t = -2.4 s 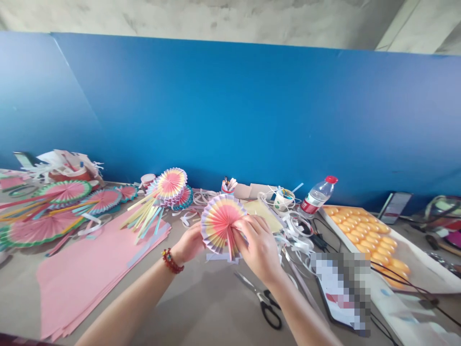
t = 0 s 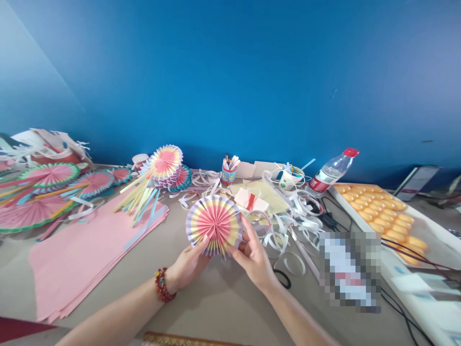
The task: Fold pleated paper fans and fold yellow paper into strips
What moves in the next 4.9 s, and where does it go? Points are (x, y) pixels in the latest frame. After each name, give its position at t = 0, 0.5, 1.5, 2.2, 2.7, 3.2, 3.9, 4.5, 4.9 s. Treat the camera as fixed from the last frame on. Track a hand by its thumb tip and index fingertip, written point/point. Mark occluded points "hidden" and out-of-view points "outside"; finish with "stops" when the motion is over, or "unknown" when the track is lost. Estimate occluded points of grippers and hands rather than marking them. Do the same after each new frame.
pink, yellow and lavender pleated paper fan: (215, 226) (216, 226) (219, 227) (215, 250) (215, 244) (216, 242) (209, 234) (213, 240) (212, 249)
left hand: (210, 236)/(222, 230) (209, 239)/(218, 232) (204, 233)/(204, 215) (199, 241)/(204, 230) (205, 239)/(208, 230) (203, 233)/(207, 229) (197, 223)/(200, 218) (195, 217)/(204, 217) (199, 232)/(207, 226)
right hand: (231, 245)/(242, 213) (232, 246)/(244, 214) (239, 238)/(238, 220) (234, 246)/(231, 244) (236, 240)/(230, 238) (238, 237)/(235, 243) (246, 227)/(243, 230) (235, 238)/(236, 222) (232, 240)/(231, 229)

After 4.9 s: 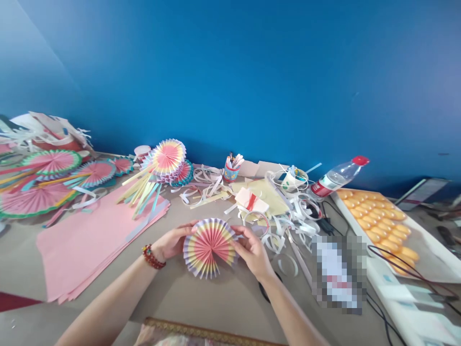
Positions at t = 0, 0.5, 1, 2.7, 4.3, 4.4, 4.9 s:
pink, yellow and lavender pleated paper fan: (211, 248) (210, 242) (207, 236) (207, 232) (213, 246) (212, 248) (216, 261)
black-handled scissors: (263, 290) (263, 290) (262, 275) (239, 254) (256, 248) (258, 248) (255, 257)
left hand: (200, 231)/(207, 225) (204, 232)/(205, 229) (197, 227)/(195, 224) (195, 226)/(192, 223) unknown
right hand: (231, 241)/(230, 229) (252, 250)/(252, 249) (273, 285)/(271, 281) (237, 254)/(234, 254) (242, 252)/(253, 236) (244, 252)/(254, 240) (241, 257)/(249, 251)

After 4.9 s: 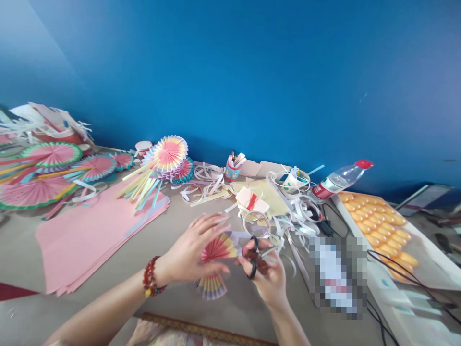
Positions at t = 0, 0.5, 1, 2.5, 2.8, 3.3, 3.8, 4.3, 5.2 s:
pink, yellow and lavender pleated paper fan: (215, 259) (216, 309) (227, 265) (210, 298) (204, 306) (190, 302) (194, 307) stops
black-handled scissors: (256, 258) (259, 267) (260, 281) (255, 257) (252, 261) (244, 281) (241, 287) stops
left hand: (225, 269)/(231, 226) (234, 266)/(248, 261) (234, 273)/(245, 256) (206, 256)/(219, 246) (234, 268)/(232, 277) (228, 264)/(225, 277) (221, 264)/(223, 276) (225, 264)/(226, 277) (226, 263)/(226, 277)
right hand: (240, 256)/(249, 251) (245, 261)/(252, 251) (243, 270)/(250, 262) (239, 261)/(247, 255) (231, 272)/(244, 260) (239, 306)/(239, 300) (233, 306)/(244, 304) (233, 307)/(246, 304) (233, 300)/(252, 303)

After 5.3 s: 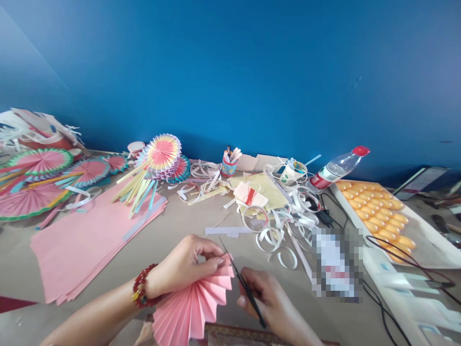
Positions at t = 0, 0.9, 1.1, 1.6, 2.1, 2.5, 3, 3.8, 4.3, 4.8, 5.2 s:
pink, yellow and lavender pleated paper fan: (192, 306) (189, 315) (188, 314) (189, 315) (190, 315) (190, 315) (192, 312) (195, 266) (195, 257) (211, 243) (214, 235)
black-handled scissors: (241, 279) (242, 289) (242, 288) (241, 289) (241, 288) (241, 287) (245, 277) (243, 249) (239, 248) (238, 263) (238, 263)
left hand: (226, 261)/(225, 276) (227, 270)/(225, 283) (226, 269)/(226, 282) (224, 271)/(227, 283) (226, 270)/(228, 283) (228, 274)/(234, 281) (229, 271)/(231, 282) (211, 234)/(222, 239) (212, 235)/(220, 238) (201, 217)/(217, 230) (204, 223)/(206, 222)
right hand: (234, 296)/(253, 298) (235, 309)/(252, 304) (234, 303)/(254, 304) (233, 301)/(253, 303) (234, 302)/(255, 302) (233, 301)/(252, 298) (236, 280)/(256, 291) (248, 254)/(254, 247) (244, 257)/(247, 251) (232, 233)/(236, 229) (236, 235)/(239, 229)

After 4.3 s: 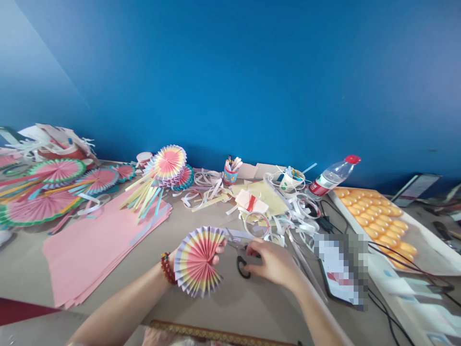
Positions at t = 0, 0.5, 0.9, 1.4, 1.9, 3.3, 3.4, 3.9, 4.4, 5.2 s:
pink, yellow and lavender pleated paper fan: (200, 260) (215, 246) (217, 239) (215, 231) (214, 229) (214, 228) (215, 229) (217, 231) (223, 240) (223, 246)
black-handled scissors: (241, 253) (240, 266) (240, 266) (240, 266) (240, 266) (240, 266) (240, 266) (240, 266) hidden hidden
left hand: (215, 239)/(223, 242) (205, 221)/(220, 234) (208, 227)/(209, 227) (202, 221)/(206, 220) (202, 221)/(205, 219) (202, 219)/(205, 216) (203, 220)/(206, 218) (206, 222)/(209, 220) (213, 230)/(215, 224) (219, 239)/(220, 230)
right hand: (247, 262)/(250, 256) (234, 236)/(238, 233) (238, 238)/(241, 233) (240, 241)/(241, 240) (239, 245)/(240, 244) (237, 242)/(238, 233) (231, 246)/(233, 235) (233, 247)/(229, 242) (231, 246)/(226, 245) (232, 248)/(226, 250)

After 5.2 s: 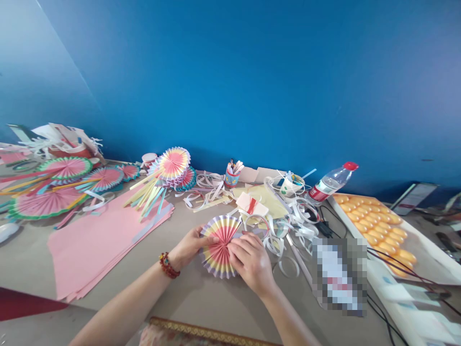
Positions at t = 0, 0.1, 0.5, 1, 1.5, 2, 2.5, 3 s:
pink, yellow and lavender pleated paper fan: (223, 246) (223, 247) (223, 250) (223, 250) (224, 255) (223, 253) stops
right hand: (232, 248)/(227, 250) (233, 249)/(227, 251) (233, 251)/(227, 253) (234, 251)/(228, 254) (233, 254)/(228, 259) (232, 252)/(226, 252) (231, 252)/(227, 256) (234, 250)/(229, 251)

